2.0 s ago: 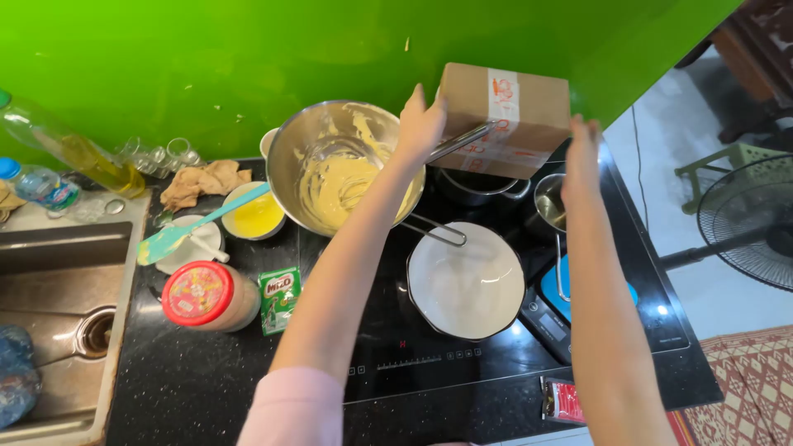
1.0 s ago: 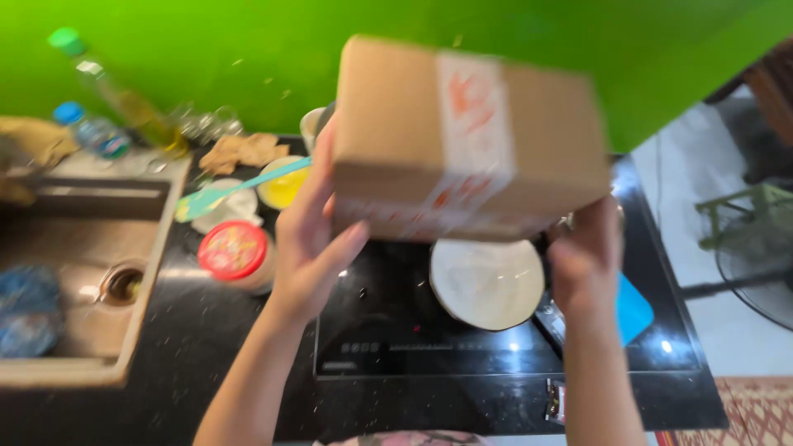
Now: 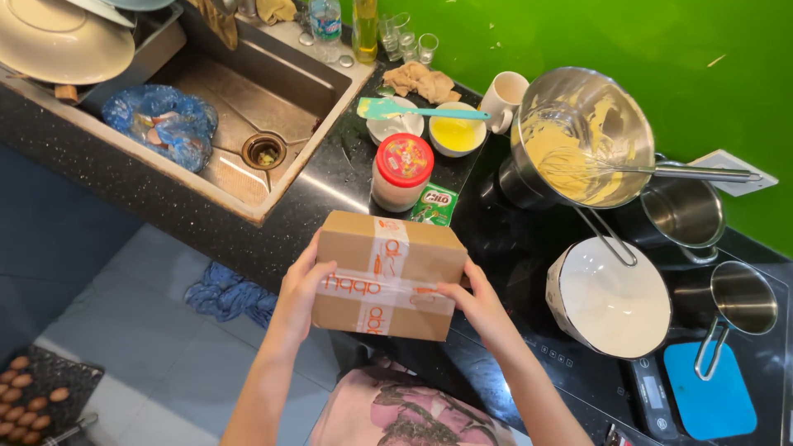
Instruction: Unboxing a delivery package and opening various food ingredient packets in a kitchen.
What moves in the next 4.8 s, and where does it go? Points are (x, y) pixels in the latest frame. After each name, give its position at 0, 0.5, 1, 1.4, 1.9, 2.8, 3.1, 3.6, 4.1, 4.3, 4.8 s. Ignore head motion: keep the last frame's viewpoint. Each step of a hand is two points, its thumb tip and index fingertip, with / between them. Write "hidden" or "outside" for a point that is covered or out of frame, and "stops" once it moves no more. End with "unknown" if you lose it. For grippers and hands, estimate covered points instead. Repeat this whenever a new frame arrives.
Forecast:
taped cardboard box: (388, 276) (385, 250) (393, 235) stops
left hand: (332, 263)/(327, 229) (331, 229)/(324, 213) (252, 263)/(246, 186) (194, 279)/(189, 199) (309, 313)/(304, 298) (333, 310)/(337, 299) (327, 313)/(329, 278) (335, 306)/(330, 299) (330, 325)/(330, 318) (330, 323)/(330, 311) (325, 321)/(330, 295)
right hand: (442, 286)/(449, 252) (449, 245)/(460, 221) (603, 259)/(549, 196) (603, 284)/(558, 176) (297, 336)/(275, 299) (312, 293)/(278, 272) (304, 289)/(273, 263) (306, 290)/(276, 266) (315, 309)/(289, 288) (319, 303)/(296, 284) (350, 351)/(340, 315)

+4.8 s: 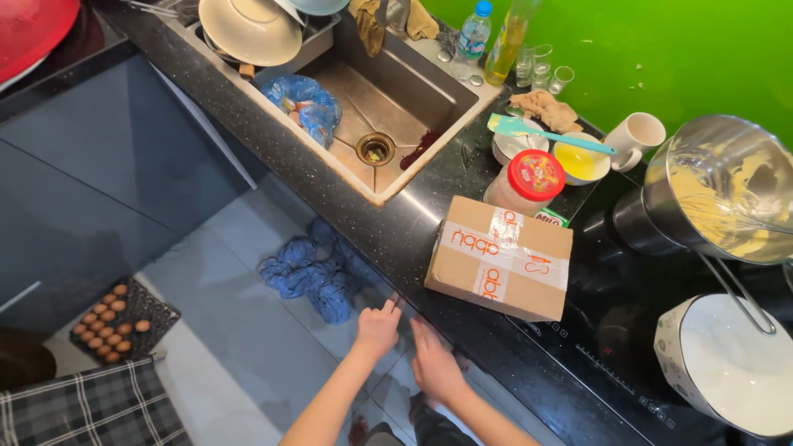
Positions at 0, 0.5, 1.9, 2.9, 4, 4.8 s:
red-handled scissors: hidden hidden (301, 327) (593, 310) (594, 304) (584, 228)
plastic jar with red lid: (527, 183) (527, 183) (527, 183) (527, 183) (541, 160) (451, 134)
kitchen utensil drawer: (403, 304) (401, 304) (340, 353) (384, 321) hidden hidden
left hand: (390, 323)/(400, 298) (386, 331)/(397, 302) (306, 406)/(295, 394) (356, 314)/(373, 324) (533, 180)/(535, 119) (464, 164)/(469, 101)
right hand: (418, 359)/(415, 321) (423, 345)/(420, 313) (298, 323)/(300, 317) (575, 358)/(567, 331) (567, 309)/(574, 316) (555, 236)/(582, 243)

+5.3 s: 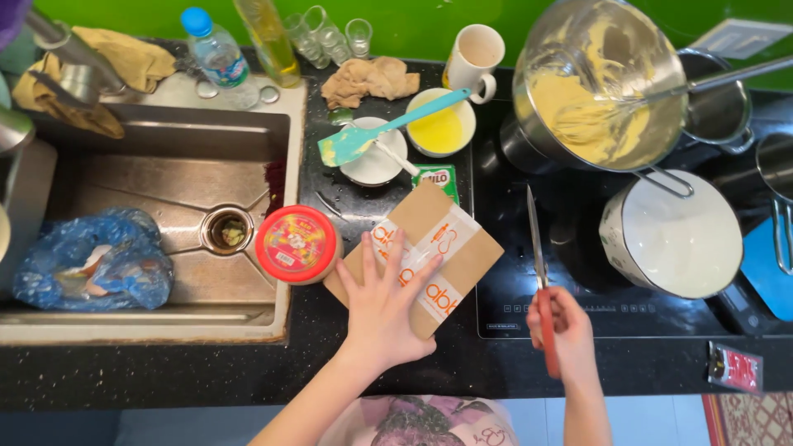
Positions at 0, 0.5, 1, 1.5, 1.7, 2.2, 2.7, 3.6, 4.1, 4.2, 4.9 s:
taped cardboard box: (415, 260) (449, 241) (450, 261) (470, 275) (457, 275) (441, 268) (460, 261) stops
red-handled scissors: (543, 285) (534, 309) (529, 297) (542, 315) (569, 323) (563, 336) (602, 398) (599, 374) (586, 357) (584, 355) (578, 344)
left hand: (430, 344)/(442, 254) (454, 299)/(434, 213) (481, 315)/(456, 245) (428, 343)/(413, 250) (439, 329)/(405, 261) (480, 343)/(397, 255) (520, 327)/(446, 255) (523, 325)/(452, 266) (520, 327)/(445, 265) stops
right hand: (530, 314)/(538, 301) (541, 341)/(502, 313) (533, 334)/(507, 316) (561, 355)/(526, 337) (602, 376)/(535, 335) (605, 404)/(544, 359) outside/(624, 390) outside/(616, 380) (595, 406)/(597, 361) (595, 399)/(600, 361) (595, 399)/(598, 354)

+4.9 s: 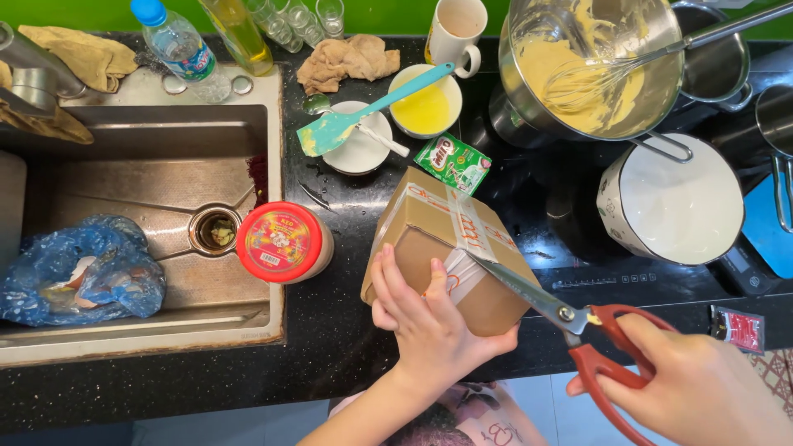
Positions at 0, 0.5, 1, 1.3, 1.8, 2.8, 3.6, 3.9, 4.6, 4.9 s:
taped cardboard box: (449, 250) (455, 248) (456, 253) (459, 250) (460, 251) (447, 260) (474, 290) (466, 278) (479, 268) (475, 268)
red-handled scissors: (579, 322) (592, 331) (593, 343) (584, 338) (579, 324) (625, 296) (606, 339) (582, 299) (620, 322) (619, 307)
left hand: (516, 311)/(431, 260) (518, 317)/(442, 255) (523, 317)/(439, 259) (524, 316)/(441, 259) (524, 315)/(442, 261) (456, 341)/(373, 267) (389, 244)/(386, 216) (417, 298)/(397, 224) (463, 274)/(414, 210) (463, 277)/(413, 204)
right hand: (599, 377)/(600, 331) (594, 413)/(608, 321) (602, 429)/(602, 343) (582, 418)/(598, 339) (572, 403)/(595, 326) (608, 325)/(610, 317) (552, 354)/(581, 348) (529, 333)/(558, 322) (606, 366)/(640, 317) (602, 355)/(641, 301)

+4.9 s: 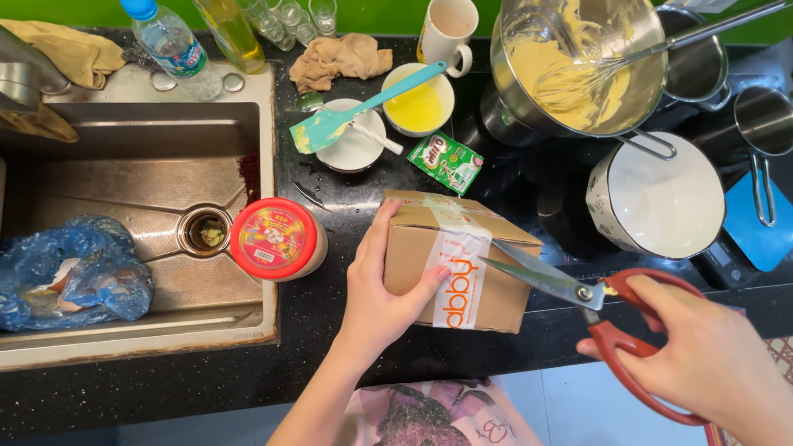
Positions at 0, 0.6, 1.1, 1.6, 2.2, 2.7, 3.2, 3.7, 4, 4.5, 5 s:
taped cardboard box: (456, 263) (458, 265) (457, 260) (459, 264) (459, 266) (450, 266) (438, 242) (447, 230) (450, 223) (447, 222) (440, 217)
red-handled scissors: (595, 300) (595, 298) (588, 303) (596, 279) (561, 273) (586, 320) (521, 331) (533, 394) (506, 368) (494, 352) (492, 347)
left hand: (444, 272)/(395, 200) (444, 276)/(392, 203) (445, 275)/(389, 200) (444, 273)/(380, 200) (449, 281)/(388, 203) (442, 322)/(384, 258) (432, 321)/(417, 289) (438, 309)/(430, 280) (444, 300)/(438, 278) (440, 305)/(443, 283) (443, 295)/(442, 269)
right hand: (579, 346)/(616, 294) (582, 347)/(628, 297) (585, 362)/(651, 331) (595, 340)/(607, 270) (557, 332)/(582, 294) (607, 384)/(602, 351) (545, 356)/(518, 360) (565, 411)/(533, 433) (534, 382)/(486, 396) (511, 355)/(488, 385) (511, 353)/(481, 376)

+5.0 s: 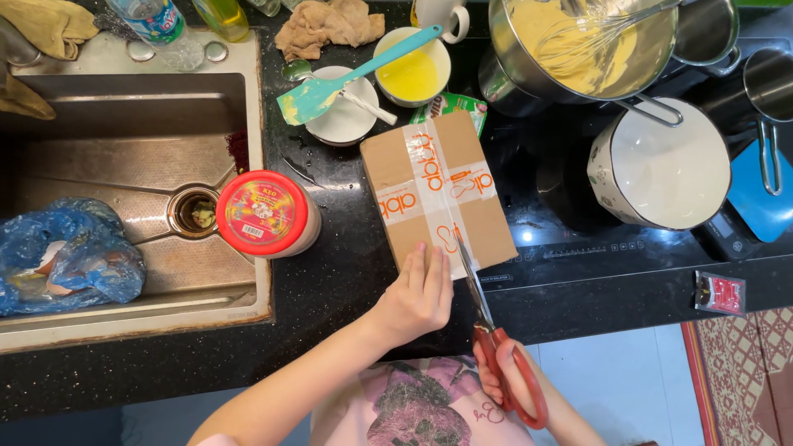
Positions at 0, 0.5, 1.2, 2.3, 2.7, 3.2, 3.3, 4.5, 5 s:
taped cardboard box: (437, 199) (432, 197) (439, 203) (446, 219) (447, 217) (449, 227) (450, 228) (447, 229) (464, 257)
red-handled scissors: (489, 331) (486, 305) (514, 341) (485, 304) (487, 295) (482, 282) (484, 274) (498, 279) (510, 189)
left hand: (441, 280)/(439, 254) (440, 279)/(434, 254) (440, 280)/(437, 257) (455, 299)/(455, 258) (445, 283)/(445, 248) (448, 293)/(449, 258) (447, 292)/(448, 257) (440, 288)/(447, 256) (452, 312)/(457, 282)
right hand: (509, 336)/(478, 359) (508, 305)/(484, 341) (540, 326)/(508, 377) (503, 310)/(483, 339) (527, 294)/(484, 336) (511, 281)/(484, 324) (514, 280)/(488, 321) (544, 261)/(504, 322) (559, 185)/(497, 226)

